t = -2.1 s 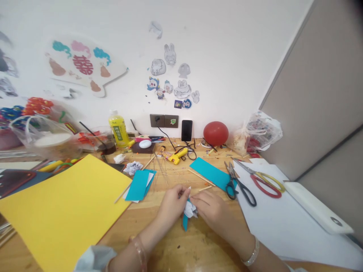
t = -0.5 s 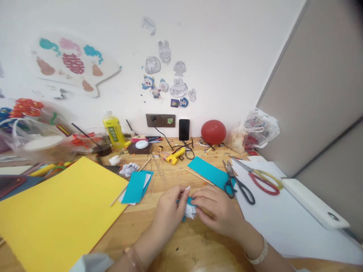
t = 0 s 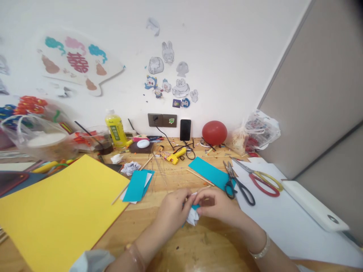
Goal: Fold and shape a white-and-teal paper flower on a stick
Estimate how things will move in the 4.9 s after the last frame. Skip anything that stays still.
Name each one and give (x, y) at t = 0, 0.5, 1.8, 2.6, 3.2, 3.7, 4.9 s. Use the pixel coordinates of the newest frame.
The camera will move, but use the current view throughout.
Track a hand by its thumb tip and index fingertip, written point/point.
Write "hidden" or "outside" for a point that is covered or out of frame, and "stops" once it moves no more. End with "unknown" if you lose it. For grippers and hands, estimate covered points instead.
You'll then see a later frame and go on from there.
white and teal paper flower: (192, 215) (191, 216) (188, 212) (188, 210) (190, 199) (190, 199) (188, 193)
left hand: (193, 196)/(195, 203) (194, 194)/(195, 203) (190, 188)/(187, 199) (192, 188)/(188, 198) (184, 182)/(185, 182) (195, 205)/(194, 195) (191, 197)/(187, 191)
right hand: (194, 212)/(194, 207) (197, 204)/(193, 203) (196, 210)/(190, 208) (195, 209)/(192, 211) (192, 200)/(191, 192) (191, 200)/(188, 198) (198, 190)/(197, 192)

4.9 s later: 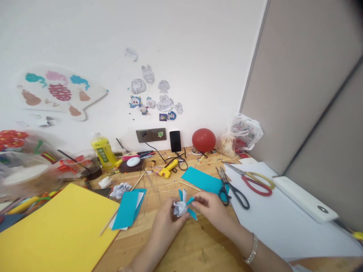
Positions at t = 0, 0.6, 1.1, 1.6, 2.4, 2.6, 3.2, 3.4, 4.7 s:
white and teal paper flower: (182, 208) (187, 214) (189, 216) (189, 216) (192, 231) (192, 231) (192, 231) (189, 228) (184, 224)
left hand: (186, 212)/(182, 205) (178, 203)/(179, 200) (185, 208)/(187, 205) (185, 208)/(183, 210) (191, 224)/(191, 220) (187, 224)/(189, 221) (189, 219)/(189, 214) (188, 206)/(188, 207) (182, 200)/(181, 210)
right hand: (192, 203)/(191, 205) (192, 203)/(191, 204) (190, 206)/(189, 204) (191, 208)/(190, 207) (192, 224)/(191, 217) (192, 223)/(192, 218) (193, 220)/(189, 221) (191, 217)/(189, 217) (187, 219)/(186, 225)

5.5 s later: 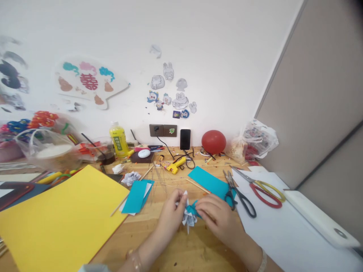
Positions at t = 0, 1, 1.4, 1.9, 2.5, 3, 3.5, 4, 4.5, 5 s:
white and teal paper flower: (190, 215) (189, 215) (188, 214) (190, 217) (190, 219) (187, 207) (198, 219) (196, 217) (191, 201) (192, 202)
left hand: (188, 194)/(187, 203) (187, 193)/(186, 202) (187, 193)/(185, 202) (190, 196)/(187, 206) (191, 198)/(187, 207) (186, 193)/(185, 193) (198, 205)/(193, 203) (197, 204)/(192, 200) (185, 195)/(181, 196) (190, 209)/(186, 197)
right hand: (198, 209)/(193, 214) (202, 214)/(186, 208) (200, 213)/(187, 209) (194, 212)/(194, 218) (194, 212)/(192, 213) (198, 198)/(195, 197) (198, 199)/(197, 201) (200, 197)/(200, 200) (202, 195)/(201, 201) (201, 193)/(200, 195)

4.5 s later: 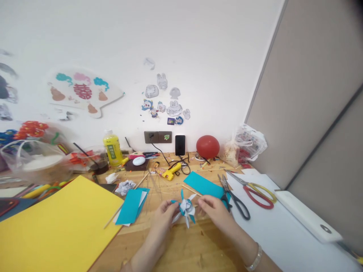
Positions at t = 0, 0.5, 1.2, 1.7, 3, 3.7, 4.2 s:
white and teal paper flower: (187, 208) (188, 209) (188, 227) (190, 226) (190, 227) (188, 222) (189, 219)
left hand: (181, 202)/(177, 204) (186, 217)/(182, 204) (192, 214)/(192, 211) (193, 215)/(191, 212) (190, 214)/(189, 216) (187, 211)/(188, 205) (187, 212)/(188, 214)
right hand: (197, 201)/(197, 207) (196, 199)/(196, 201) (192, 210)/(187, 209) (192, 215)/(188, 207) (192, 215)/(190, 213) (192, 211)/(192, 210) (192, 211)/(191, 211)

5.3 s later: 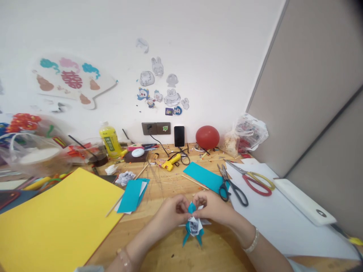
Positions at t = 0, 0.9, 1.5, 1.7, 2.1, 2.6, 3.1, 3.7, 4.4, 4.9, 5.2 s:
white and teal paper flower: (193, 225) (193, 223) (191, 223) (190, 221) (188, 218) (186, 219) (187, 220) (188, 220) (187, 220) (188, 210) (184, 205)
left hand: (192, 217)/(190, 212) (194, 205)/(191, 206) (193, 202)/(189, 206) (189, 200)/(187, 205) (189, 199)/(187, 204) (186, 197)/(184, 204) (186, 198)/(185, 205) (187, 198)/(186, 204) (186, 197)/(184, 205) (184, 191)/(181, 199) (178, 188)/(177, 194)
right hand: (192, 218)/(193, 211) (192, 211)/(192, 210) (190, 210)/(189, 213) (190, 212)/(187, 217) (190, 216)/(187, 215) (188, 218)/(185, 217) (188, 221)/(183, 217) (187, 218)/(182, 214) (189, 219)/(181, 218) (197, 198)/(187, 196) (193, 200)/(186, 199)

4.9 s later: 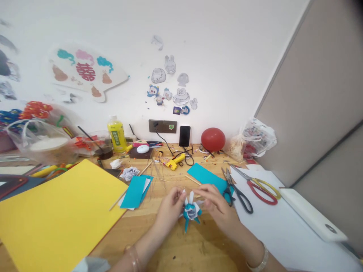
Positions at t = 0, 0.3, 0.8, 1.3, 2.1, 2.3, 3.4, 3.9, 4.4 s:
white and teal paper flower: (191, 211) (188, 205) (182, 205) (191, 207) (190, 204) (189, 206) (194, 213) stops
left hand: (189, 192)/(185, 199) (184, 188)/(181, 194) (179, 187)/(180, 191) (187, 191)/(185, 196) (187, 191)/(182, 195) (189, 193)/(184, 196) (195, 202)/(188, 198) (193, 203)/(193, 202) (194, 205)/(195, 203)
right hand: (204, 200)/(192, 197) (199, 201)/(190, 200) (190, 219)/(184, 203) (198, 198)/(195, 195) (193, 211)/(193, 200) (191, 211)/(190, 203) (195, 202)/(195, 199) (195, 201)/(197, 200) (195, 203)/(198, 202)

